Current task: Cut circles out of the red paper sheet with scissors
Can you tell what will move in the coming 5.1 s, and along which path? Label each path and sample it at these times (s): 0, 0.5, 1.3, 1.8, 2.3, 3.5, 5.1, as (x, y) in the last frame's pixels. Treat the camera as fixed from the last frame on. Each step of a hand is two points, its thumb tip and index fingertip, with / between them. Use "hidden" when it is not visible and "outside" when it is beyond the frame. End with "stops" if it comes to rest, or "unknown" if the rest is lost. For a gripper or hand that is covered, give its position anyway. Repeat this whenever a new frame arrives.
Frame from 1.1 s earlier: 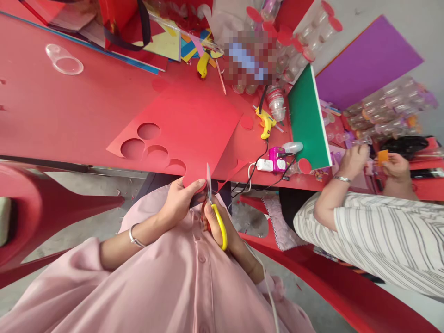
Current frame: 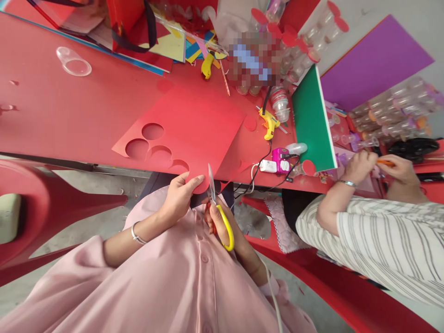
red paper sheet with round holes: (185, 132) (187, 133) (184, 131) (183, 131) (182, 131) (180, 131) (175, 132)
left hand: (209, 175)/(203, 181) (206, 176)/(203, 181) (204, 176)/(199, 184) (204, 177)/(197, 182) (203, 177)/(197, 181) (197, 178)/(195, 177) (189, 180)/(188, 180)
right hand: (211, 203)/(202, 207) (211, 204)/(202, 208) (210, 204)/(204, 210) (210, 205)/(203, 209) (210, 205)/(203, 209) (208, 203)/(205, 213) (198, 206)/(212, 219)

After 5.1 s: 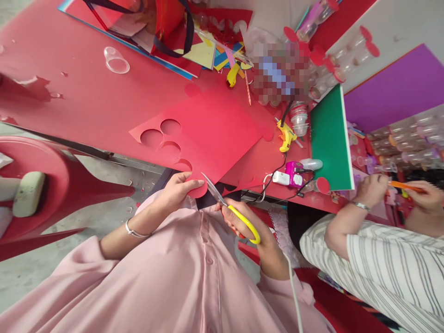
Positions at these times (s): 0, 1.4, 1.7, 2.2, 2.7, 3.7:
scissors with yellow and red handles: (226, 205) (223, 203) (222, 204) (204, 206) (194, 211) hidden
red paper sheet with round holes: (201, 134) (196, 133) (197, 134) (198, 131) (201, 145) (202, 138)
left hand: (208, 181)/(205, 181) (201, 179)/(200, 182) (199, 180)/(199, 181) (178, 175)/(177, 177) (171, 172)/(168, 178) (165, 162)/(161, 168)
right hand: (216, 209)/(226, 223) (217, 207)/(213, 211) (217, 206)/(213, 211) (197, 209)/(194, 210) (191, 214)/(182, 209) unknown

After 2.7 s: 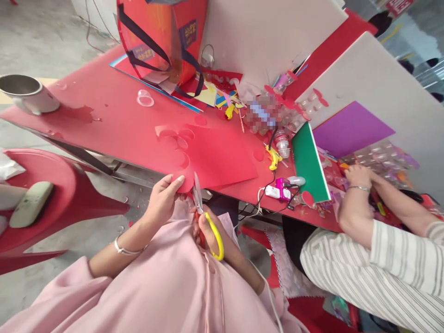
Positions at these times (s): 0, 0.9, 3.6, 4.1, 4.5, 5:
scissors with yellow and red handles: (202, 213) hidden (188, 199) (188, 199) (187, 198) (185, 197)
left hand: (188, 176)/(182, 184) (179, 171)/(174, 177) (184, 189)/(181, 190) (177, 168)/(171, 178) (183, 175)/(178, 182) (181, 174)/(176, 183)

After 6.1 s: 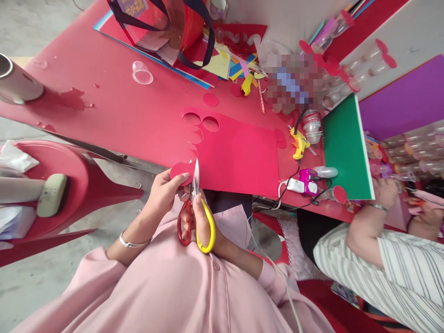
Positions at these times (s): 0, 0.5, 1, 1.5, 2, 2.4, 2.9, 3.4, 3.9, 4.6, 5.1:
scissors with yellow and red handles: (196, 202) (195, 201) (198, 200) (199, 199) (200, 199) (200, 199) (200, 198) (200, 199) (199, 198) (191, 191) (186, 181)
red paper circle: (181, 174) (180, 174) (181, 174) (180, 175) (179, 175) (179, 175) (177, 175) (176, 175) (174, 175) (168, 167) (167, 151)
left hand: (191, 175)/(184, 184) (190, 174)/(184, 185) (190, 174)/(185, 185) (189, 176)/(181, 186) (188, 176)/(177, 187) (187, 177)/(177, 187) (186, 177)/(177, 185) (184, 177)/(177, 185) (183, 175)/(181, 180) (181, 163)/(177, 171) (180, 152)/(171, 159)
right hand: (195, 186)/(186, 197) (197, 191)/(184, 202) (199, 193)/(187, 204) (202, 192)/(190, 203) (200, 193)/(191, 205) (201, 193)/(192, 205) (200, 194)/(192, 206) (199, 193)/(192, 206) (198, 193)/(188, 201) (187, 182)/(188, 207) (188, 166)/(177, 187)

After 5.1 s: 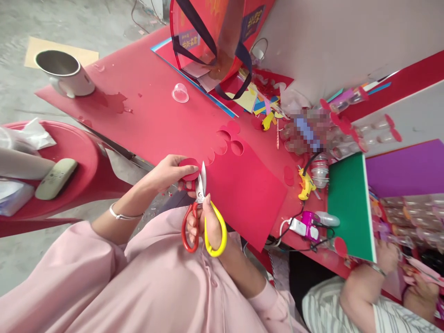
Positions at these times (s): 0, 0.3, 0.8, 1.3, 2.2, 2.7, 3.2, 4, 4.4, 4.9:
left hand: (201, 173)/(191, 177) (199, 171)/(190, 177) (202, 172)/(192, 179) (202, 171)/(193, 178) (203, 172)/(193, 178) (201, 172)/(190, 178) (199, 173)/(188, 180) (195, 173)/(186, 181) (193, 174)/(183, 180) (193, 174)/(179, 178)

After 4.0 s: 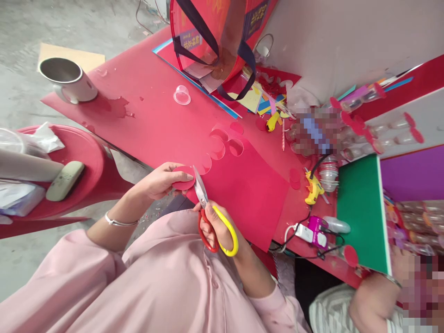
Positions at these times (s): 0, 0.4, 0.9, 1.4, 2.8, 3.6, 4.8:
left hand: (195, 178)/(186, 186) (193, 179)/(183, 185) (193, 180)/(178, 183) (194, 181)/(185, 182) (191, 183)/(184, 183) (189, 186)/(186, 186) (187, 187)/(189, 182)

